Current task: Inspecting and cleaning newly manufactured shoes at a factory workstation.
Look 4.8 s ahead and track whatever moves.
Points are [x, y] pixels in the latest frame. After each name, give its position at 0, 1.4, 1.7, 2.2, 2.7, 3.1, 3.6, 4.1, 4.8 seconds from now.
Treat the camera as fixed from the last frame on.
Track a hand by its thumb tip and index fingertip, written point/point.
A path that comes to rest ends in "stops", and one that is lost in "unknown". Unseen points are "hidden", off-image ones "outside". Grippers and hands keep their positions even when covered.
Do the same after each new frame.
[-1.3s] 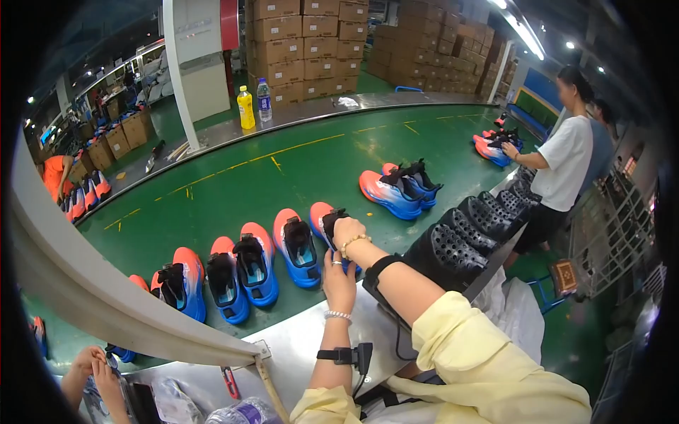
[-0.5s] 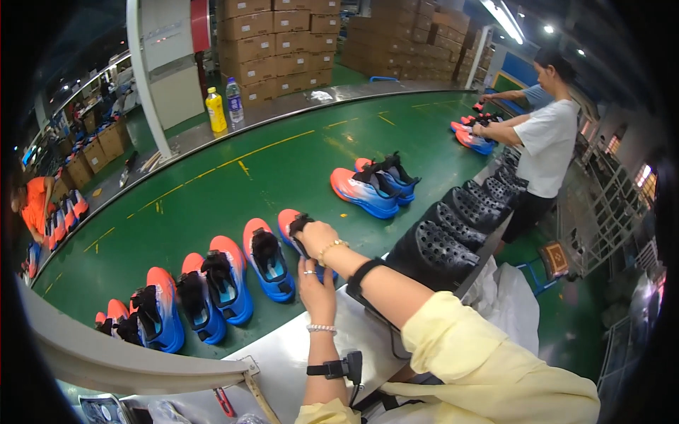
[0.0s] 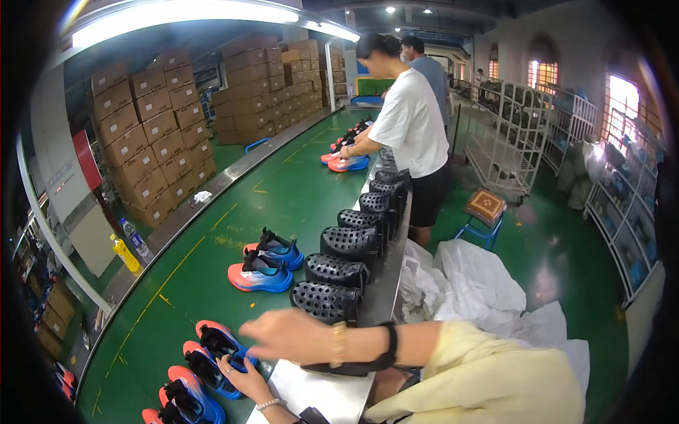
coral and blue sneaker: [224, 344] [213, 354] stops
coral and blue sneaker: [260, 277] [260, 277] [253, 282] [244, 325] [241, 329] [238, 332] [237, 334] [238, 337] [233, 342]
black perforated shoe insert: [324, 299] [325, 293] [323, 295] [260, 312] [247, 324] [239, 321] hidden hidden hidden
left hand: [245, 360]/[228, 354] [259, 289]/[244, 276] [281, 284]/[268, 282] [271, 338]/[251, 332] [269, 340]/[246, 339] [268, 344]/[253, 339] [243, 353]/[227, 345] [243, 343]/[218, 330] [231, 351]/[215, 343]
right hand: [256, 355]/[249, 331] [343, 306]/[359, 284] [341, 313]/[361, 291] [269, 312]/[291, 297] [241, 324]/[251, 309] [240, 322]/[243, 323] [272, 342]/[266, 334] [350, 273]/[349, 260] [349, 268]/[355, 251]

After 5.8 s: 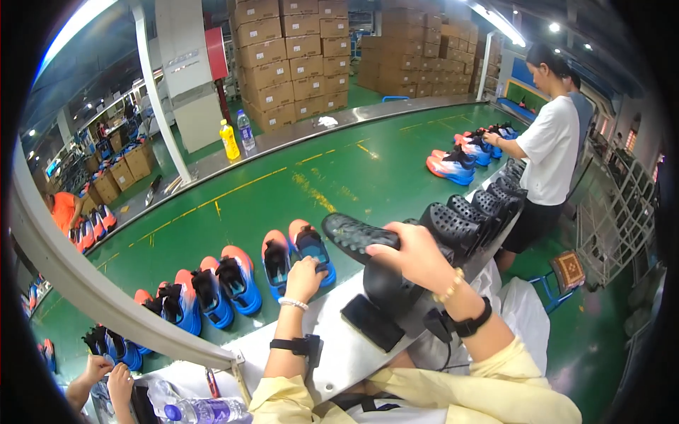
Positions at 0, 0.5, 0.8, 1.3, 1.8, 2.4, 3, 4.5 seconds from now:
coral and blue sneaker: [311, 250] [305, 255] [301, 255] [298, 254] [294, 253] [290, 256] [296, 255] [322, 273]
black perforated shoe insert: [360, 237] [312, 249] [312, 249] [310, 245] hidden hidden hidden hidden
left hand: [327, 275]/[319, 270] [321, 278]/[312, 267] [320, 277]/[310, 267] [319, 280]/[308, 269] [314, 282]/[305, 269] [312, 280]/[301, 274] [315, 280]/[305, 271] [375, 336]/[375, 328]
right hand: [370, 249]/[383, 236] [300, 247]/[321, 241] [303, 255]/[324, 248] [308, 255]/[314, 250] [305, 252]/[306, 254] [295, 259]/[306, 254] [293, 247]/[304, 246] [389, 374]/[370, 298]

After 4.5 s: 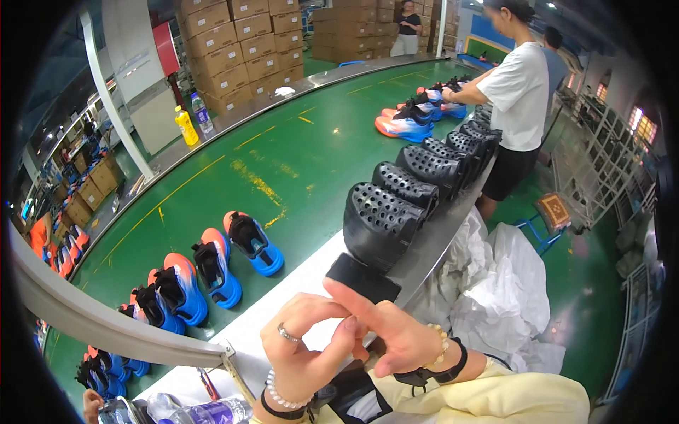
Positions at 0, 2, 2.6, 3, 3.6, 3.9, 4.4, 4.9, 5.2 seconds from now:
left hand: [349, 321]/[344, 311] [350, 313]/[358, 301] [352, 296]/[358, 293] [352, 297]/[354, 295] [344, 301]/[352, 291] [349, 303]/[346, 297] [352, 306]/[339, 296] [354, 304]/[321, 320] [349, 303]/[330, 316]
right hand: [376, 377]/[330, 269] [350, 363]/[332, 279] [395, 345]/[336, 266] [404, 332]/[330, 269] [365, 360]/[325, 267] [428, 300]/[325, 267] [425, 318]/[326, 271] [420, 317]/[326, 270] [402, 347]/[329, 273]

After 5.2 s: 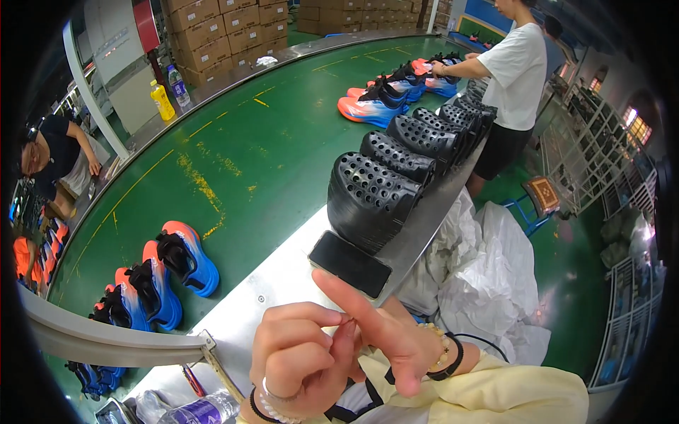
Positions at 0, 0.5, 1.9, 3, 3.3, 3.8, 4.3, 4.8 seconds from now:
left hand: [354, 326]/[333, 357] [356, 321]/[335, 350] [333, 304]/[341, 293] [355, 297]/[362, 279] [351, 302]/[363, 284] [346, 290]/[375, 254] [353, 291]/[362, 263] [348, 290]/[345, 276]
right hand: [436, 397]/[322, 277] [460, 361]/[322, 268] [372, 389]/[338, 239] [413, 359]/[319, 257] [377, 364]/[316, 263] [347, 367]/[320, 249] [432, 292]/[321, 245] [432, 315]/[313, 251]

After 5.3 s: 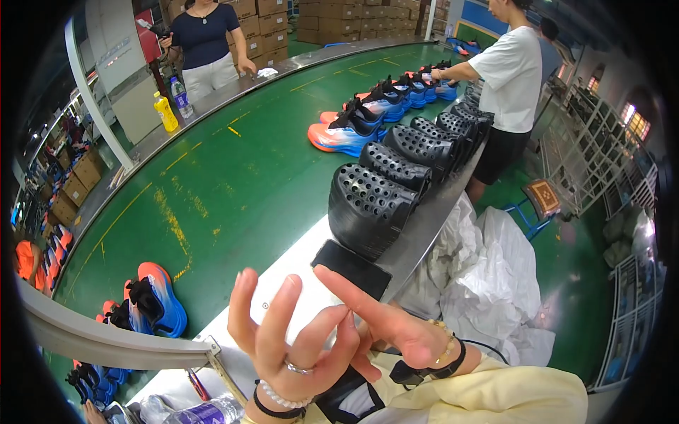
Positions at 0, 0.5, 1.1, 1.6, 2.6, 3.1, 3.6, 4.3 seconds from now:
left hand: [329, 319]/[337, 318] [341, 294]/[343, 286] [340, 302]/[338, 294] [346, 310]/[341, 301] [348, 288]/[358, 260] [353, 291]/[352, 278] [354, 288]/[353, 275] [371, 283]/[366, 268]
right hand: [440, 350]/[323, 275] [387, 346]/[339, 258] [427, 322]/[325, 259] [400, 359]/[325, 262] [348, 355]/[333, 250] [401, 324]/[328, 250] [402, 334]/[331, 250] [414, 328]/[338, 249]

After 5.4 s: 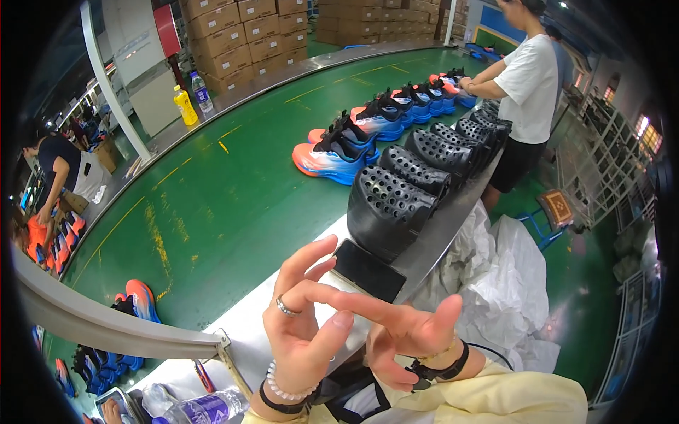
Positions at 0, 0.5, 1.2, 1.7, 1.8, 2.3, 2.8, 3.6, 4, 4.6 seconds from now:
left hand: [348, 314]/[346, 301] [325, 293]/[329, 292] [441, 325]/[436, 318] [453, 317]/[447, 313] [455, 314]/[449, 310] [463, 304]/[460, 299] [479, 298]/[475, 295] [493, 289]/[496, 284] [471, 233]/[469, 243] [451, 201]/[437, 190]
right hand: [472, 290]/[324, 299] [433, 258]/[439, 397] [432, 281]/[478, 379] [447, 285]/[489, 371] [456, 287]/[495, 368] [479, 286]/[509, 357] [486, 302]/[499, 356] [500, 298]/[509, 341] [509, 198]/[451, 301] [556, 185]/[464, 166]

